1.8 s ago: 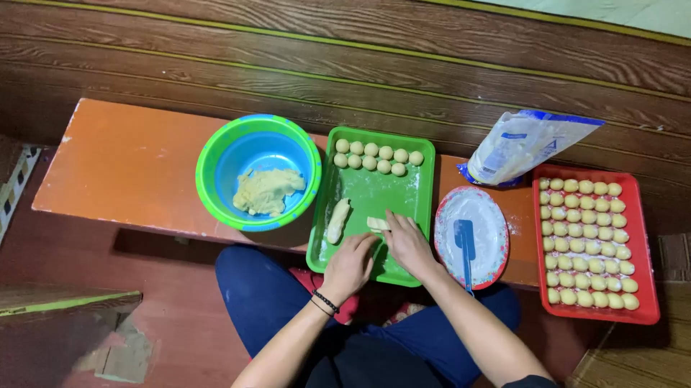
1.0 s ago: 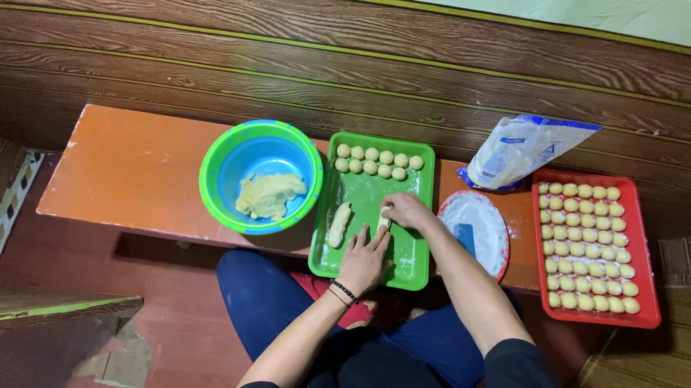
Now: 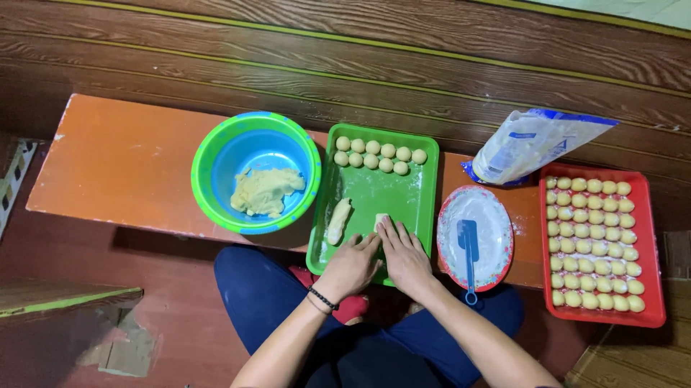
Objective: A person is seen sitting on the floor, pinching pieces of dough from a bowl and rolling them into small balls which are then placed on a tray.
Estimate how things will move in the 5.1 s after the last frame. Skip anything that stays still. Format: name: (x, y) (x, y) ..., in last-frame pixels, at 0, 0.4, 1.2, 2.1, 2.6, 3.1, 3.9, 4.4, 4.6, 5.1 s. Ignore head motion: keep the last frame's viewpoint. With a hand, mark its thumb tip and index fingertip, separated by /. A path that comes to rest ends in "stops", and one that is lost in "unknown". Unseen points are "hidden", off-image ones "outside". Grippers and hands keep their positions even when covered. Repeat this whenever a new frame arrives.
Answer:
left hand: (380, 263)/(379, 236) (384, 262)/(383, 230) (382, 263)/(384, 237) (370, 264)/(373, 244) (361, 223)/(364, 215) (388, 229)/(409, 214) (376, 256)/(398, 221) (374, 249)/(401, 223) (385, 273)/(400, 271) (377, 251)/(414, 235)
right hand: (398, 262)/(380, 225) (383, 218)/(379, 203) (383, 212)/(383, 209) (387, 246)/(376, 238) (368, 267)/(357, 247) (386, 256)/(392, 204) (376, 302)/(379, 221) (388, 289)/(392, 218) (391, 279)/(394, 218) (383, 262)/(387, 213)

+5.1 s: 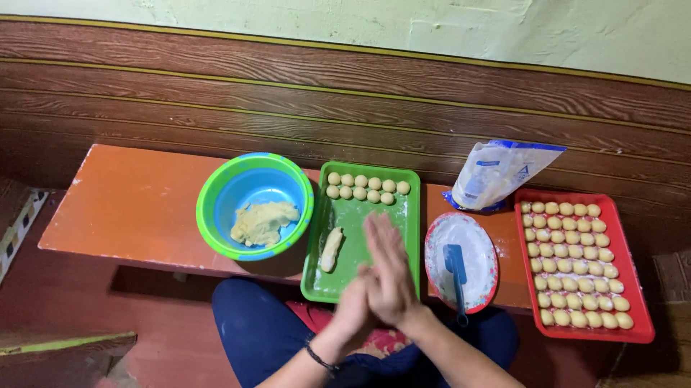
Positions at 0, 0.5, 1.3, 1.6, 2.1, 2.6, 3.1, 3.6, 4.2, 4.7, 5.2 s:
small dough ball: hidden hidden hidden (361, 282) hidden hidden hidden hidden (384, 293) (375, 286) hidden
left hand: (361, 259)/(394, 245) (361, 257)/(375, 235) (355, 257)/(376, 248) (358, 266)/(374, 249) (347, 249)/(378, 238) (348, 244)/(378, 230) (348, 253)/(373, 246) (373, 257)/(401, 247) (385, 273)/(393, 269) stops
right hand: (364, 265)/(366, 221) (370, 256)/(380, 213) (333, 294)/(338, 250) (351, 278)/(351, 237) (340, 294)/(339, 257) (333, 309)/(331, 263) (347, 279)/(346, 239) (353, 280)/(345, 247) (417, 318)/(409, 306) unknown

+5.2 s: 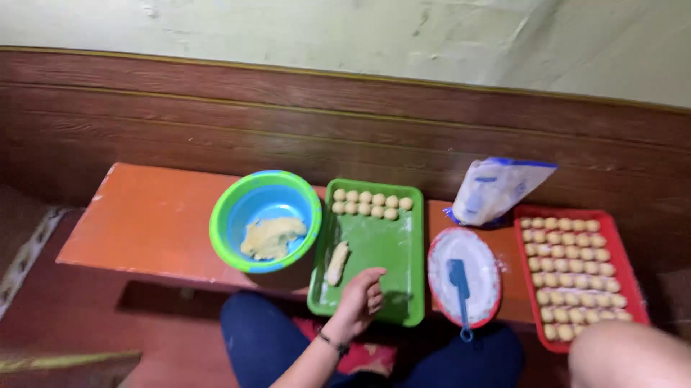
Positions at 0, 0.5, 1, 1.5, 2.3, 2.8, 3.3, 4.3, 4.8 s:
small dough ball: hidden hidden hidden (362, 268) (358, 265) (368, 275) (401, 228) (398, 214) (404, 220)
left hand: (377, 278)/(385, 275) (345, 251)/(377, 240) (358, 278)/(376, 265) (362, 245)/(372, 246) (347, 239)/(363, 244) (369, 258)/(372, 238) (373, 293)/(376, 283) (375, 297)/(378, 294) (347, 276)/(351, 270)

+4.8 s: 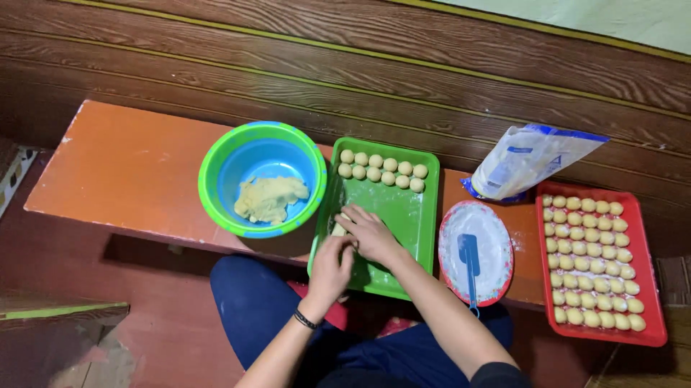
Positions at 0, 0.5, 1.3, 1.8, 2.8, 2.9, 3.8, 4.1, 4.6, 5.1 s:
dough log: (339, 230) (378, 231) (372, 221) (368, 223) hidden hidden hidden hidden hidden hidden
blue plastic spatula: (470, 260) (470, 260) (469, 231) (378, 228) (465, 241) (464, 245) (383, 221) (396, 209) (475, 247) (474, 236)
short piece of dough: hidden hidden hidden (380, 222) (380, 222) (378, 219) (380, 216) (374, 216) (364, 211) (347, 237)
left hand: (352, 247)/(357, 240) (375, 235)/(371, 228) (364, 232)/(360, 222) (364, 234)/(359, 223) (364, 235)/(359, 225) (374, 234)/(372, 215) (374, 227)/(371, 219) (374, 222)/(370, 211) (357, 207)/(369, 202) (353, 237)/(354, 230)
right hand: (357, 235)/(337, 213) (414, 242)/(415, 227) (463, 253)/(465, 254) (382, 247)/(388, 250) (461, 251)/(463, 249) (468, 269)/(473, 254) (390, 240)/(391, 236) (397, 223)/(400, 230) (472, 277)/(484, 253) (366, 214)/(366, 207)

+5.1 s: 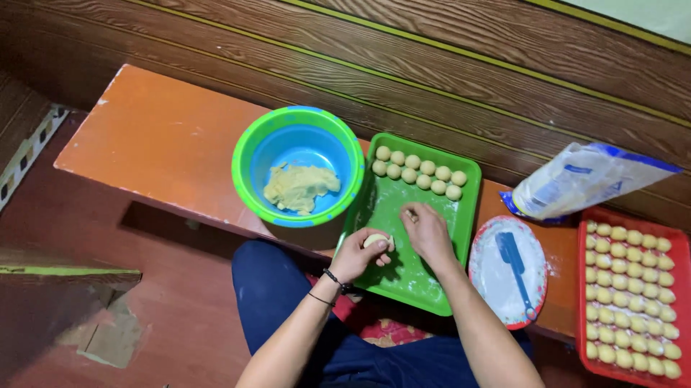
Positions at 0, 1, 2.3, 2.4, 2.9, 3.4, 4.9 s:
short piece of dough: (378, 241) (423, 248) (427, 257) (427, 257) (426, 257) (427, 256) (433, 258)
left hand: (384, 242)/(385, 235) (422, 257)/(417, 259) (423, 251)/(420, 252) (418, 250)/(421, 248) (422, 257)/(422, 248) (423, 261)/(424, 249) (423, 267)/(428, 262)
right hand: (402, 220)/(402, 213) (425, 249)/(420, 243) (429, 258)/(428, 239) (431, 259)/(430, 242) (430, 263)/(428, 247) (432, 263)/(429, 246) (447, 241)/(429, 241)

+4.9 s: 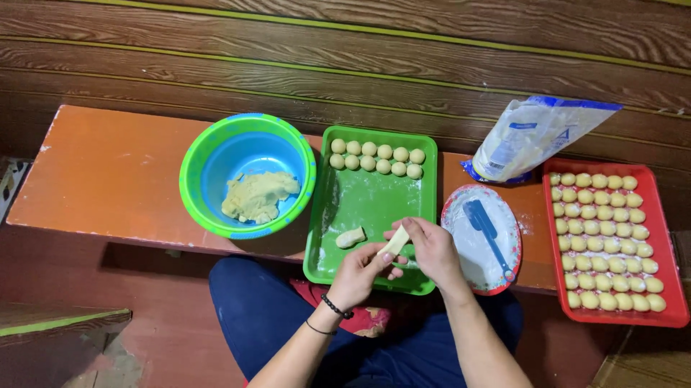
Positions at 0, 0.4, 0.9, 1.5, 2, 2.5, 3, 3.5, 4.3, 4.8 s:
short piece of dough: (395, 242) (372, 248) (384, 248) (390, 243) (393, 238) (382, 243) (382, 245) (391, 238) (378, 237) (386, 246)
left hand: (389, 254)/(396, 248) (380, 248)/(391, 242) (390, 255)/(387, 248) (385, 250)/(385, 245) (388, 250)/(389, 239) (384, 251)/(383, 244) (384, 252)/(382, 249) (390, 250)/(388, 244) (378, 241)/(377, 226) (382, 248)/(381, 241)
right hand: (405, 224)/(391, 227) (382, 266)/(377, 231) (391, 249)/(390, 231) (394, 246)/(393, 230) (397, 235)/(407, 224) (384, 254)/(385, 237) (391, 247)/(387, 235) (401, 239)/(396, 227) (388, 247)/(389, 229) (391, 251)/(387, 233)

